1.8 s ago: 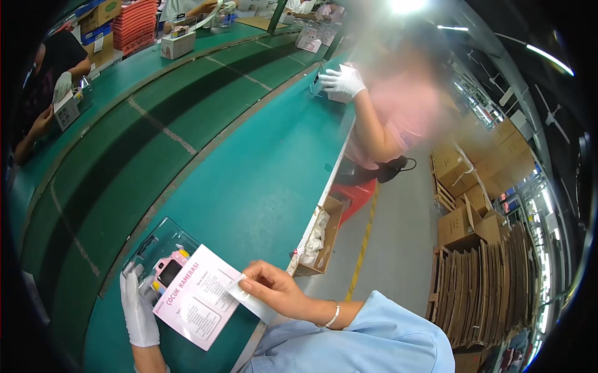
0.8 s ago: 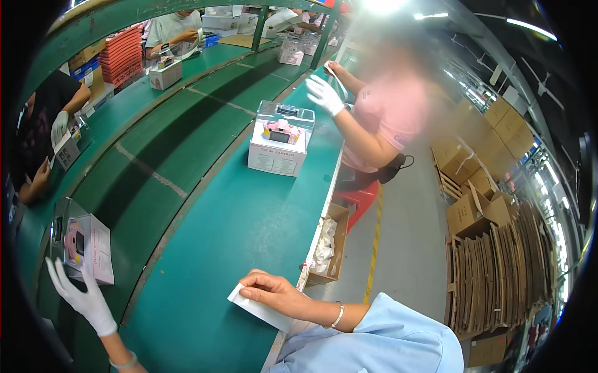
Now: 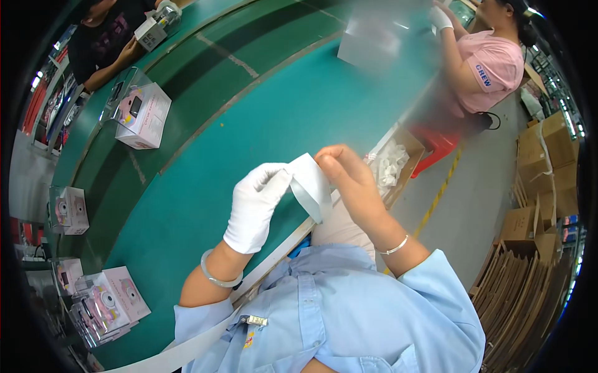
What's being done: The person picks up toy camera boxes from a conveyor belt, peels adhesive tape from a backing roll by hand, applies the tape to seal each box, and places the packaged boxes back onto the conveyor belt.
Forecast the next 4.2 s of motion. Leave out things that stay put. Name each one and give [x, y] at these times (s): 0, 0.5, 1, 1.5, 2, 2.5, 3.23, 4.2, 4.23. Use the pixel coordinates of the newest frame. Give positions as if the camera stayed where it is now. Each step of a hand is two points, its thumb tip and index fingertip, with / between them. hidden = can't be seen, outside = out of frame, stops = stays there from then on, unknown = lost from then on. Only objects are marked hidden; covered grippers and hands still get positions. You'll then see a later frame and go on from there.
white tape backing strip: [310, 185] [325, 172] [344, 157] [363, 152] [379, 147] [382, 139] [394, 119] [434, 104] [433, 107]
left hand: [285, 172]/[292, 170] [299, 151]/[303, 150] [314, 144]/[315, 127] [344, 139]/[352, 122] [359, 138]/[368, 123] [368, 126]/[369, 121] [392, 119]/[385, 112] [405, 36]/[392, 22] [401, 17]/[383, 2]
right hand: [325, 159]/[319, 161] [345, 160]/[341, 159] [357, 145]/[345, 145] [374, 136]/[360, 136] [382, 126]/[376, 118] [381, 118]/[373, 114] [399, 92]/[397, 97] [433, 95]/[428, 93] [434, 98]/[429, 95]

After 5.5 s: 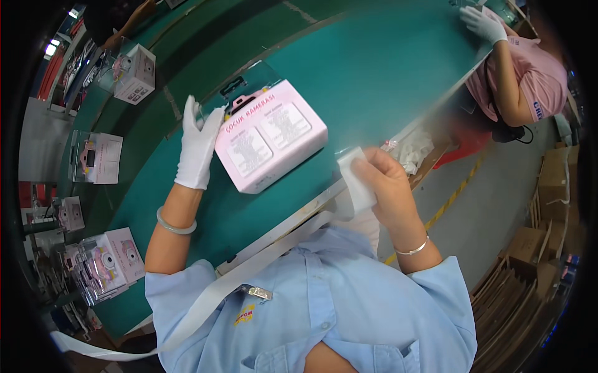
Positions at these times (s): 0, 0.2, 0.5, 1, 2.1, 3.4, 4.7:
white tape backing strip: [356, 179] [341, 186] [321, 183] [327, 175] [366, 133] [384, 105] [436, 110]
pink toy camera box: [264, 129] [271, 132] [276, 126] [287, 117] [294, 106] [200, 32] [200, 32]
left hand: [217, 109]/[198, 99] [245, 147]/[229, 108] [282, 190]/[280, 156] [311, 179]/[299, 143] [224, 76]/[221, 73] [361, 101]/[362, 70] [425, 96]/[425, 90]
right hand: [358, 160]/[351, 163] [344, 167]/[337, 170] [320, 163]/[316, 168] [324, 156]/[322, 165] [368, 114]/[367, 118] [380, 86]/[381, 82] [440, 90]/[435, 89]

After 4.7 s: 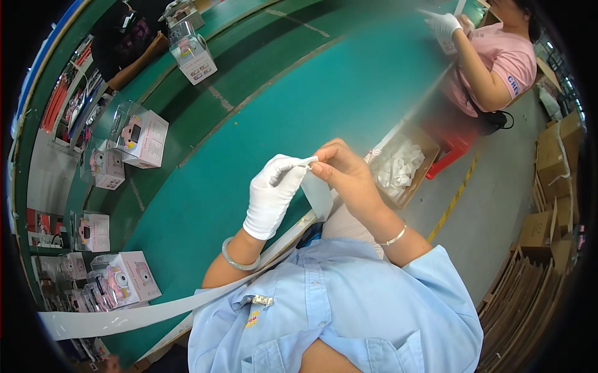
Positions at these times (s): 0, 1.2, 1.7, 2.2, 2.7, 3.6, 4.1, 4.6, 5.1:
white tape backing strip: [316, 186] [375, 146] [418, 120] [428, 125] [439, 125] [409, 149] [401, 150] [392, 160] [403, 172]
pink toy camera box: [447, 33] [447, 33] [447, 33] [458, 14] [356, 85] [355, 104] [364, 95] [365, 95] [368, 92]
left hand: [304, 172]/[308, 164] [368, 128]/[365, 133] outside [383, 25]/outside [301, 57]/[300, 66] [373, 178]/[369, 129] [400, 164]/[383, 121] [385, 143]/[379, 130] [378, 140]/[375, 121]
right hand: [314, 166]/[313, 163] [376, 113]/[372, 122] [423, 112]/[416, 109] [432, 113]/[426, 113] [441, 116]/[435, 116] [411, 130]/[403, 136] [400, 134]/[393, 141] [384, 140]/[383, 146] [404, 165]/[404, 164]

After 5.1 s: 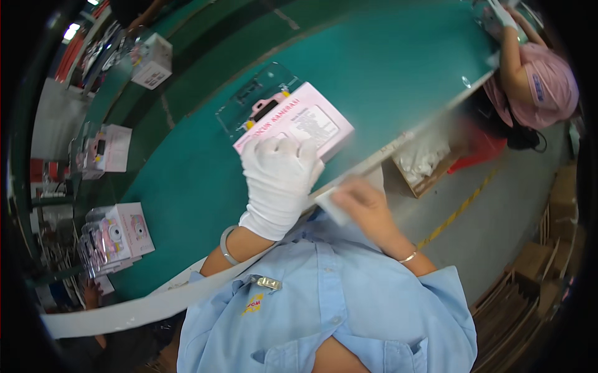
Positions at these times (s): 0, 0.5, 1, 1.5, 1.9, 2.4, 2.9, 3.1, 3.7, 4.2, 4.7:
white tape backing strip: [331, 204] [364, 168] [378, 145] [374, 131] [390, 130] [416, 132] [426, 129] [429, 127] [439, 123] [452, 119] [462, 96]
pink toy camera box: [285, 121] [316, 115] [234, 33] [189, 47] [204, 38] stops
left hand: [311, 166]/[307, 147] [257, 86]/[262, 91] [220, 19]/[199, 8] [184, 52]/[174, 35] [369, 132]/[372, 98] [400, 118]/[406, 105] [413, 114]/[418, 102] [414, 112]/[419, 102] [435, 107]/[432, 105] [439, 108]/[439, 102] [462, 86]/[456, 87]
right hand: [334, 198]/[335, 196] [364, 163]/[366, 160] [383, 137]/[381, 140] [378, 115]/[373, 121] [400, 113]/[397, 115] [428, 116]/[412, 122] [437, 117]/[424, 119] [439, 113]/[426, 115] [445, 103]/[438, 99] [457, 96]/[453, 100] [462, 79]/[463, 83]

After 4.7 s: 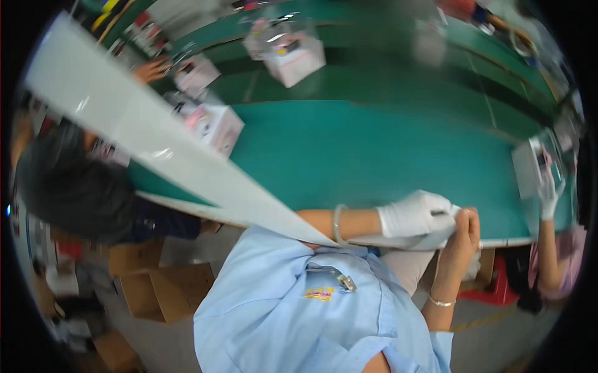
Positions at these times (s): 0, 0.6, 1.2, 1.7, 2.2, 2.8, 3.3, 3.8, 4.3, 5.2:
white tape backing strip: [443, 228] [516, 226] [521, 234] [525, 245] [515, 225] [517, 220] [507, 217] [505, 217] [501, 231] [540, 209]
pink toy camera box: [537, 163] [537, 163] [558, 146] [510, 151] [519, 166] [532, 169] [525, 163] [520, 160] stops
left hand: [448, 220]/[445, 217] [525, 168]/[526, 164] unknown
right hand: [459, 214]/[457, 218] [527, 217]/[525, 211] [527, 229]/[525, 227] [531, 240]/[529, 235] [524, 214]/[518, 212] [527, 207]/[518, 204] [515, 200]/[510, 203] [514, 202]/[506, 206] [505, 221]/[501, 229] [548, 201]/[544, 203]

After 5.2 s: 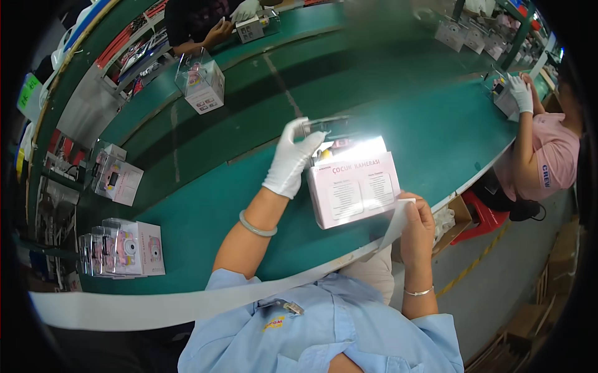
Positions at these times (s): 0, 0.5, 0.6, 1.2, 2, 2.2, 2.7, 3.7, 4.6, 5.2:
white tape backing strip: [398, 220] [395, 208] [401, 204] [404, 218] [428, 216] [438, 215] [451, 206] [421, 177] [473, 179] [477, 175]
pink toy camera box: [351, 173] [245, 93] [251, 91] [260, 88] [260, 88] [260, 88] [260, 88] [260, 88] [260, 88] hidden
left hand: [321, 132]/[310, 119] [240, 84]/[222, 70] [240, 91]/[228, 75] [393, 204]/[405, 191] [428, 201]/[432, 196] [435, 203]/[440, 199] [445, 200]/[443, 197] [410, 165]/[415, 162] [465, 98]/[458, 65] [486, 104]/[483, 73]
right hand: [409, 203]/[405, 208] [402, 189]/[394, 194] [410, 184]/[398, 188] [418, 203]/[410, 205] [439, 199]/[435, 191] [443, 199]/[440, 192] [456, 185]/[456, 188] [418, 148]/[417, 156] [475, 168]/[473, 170] [480, 168]/[476, 167]

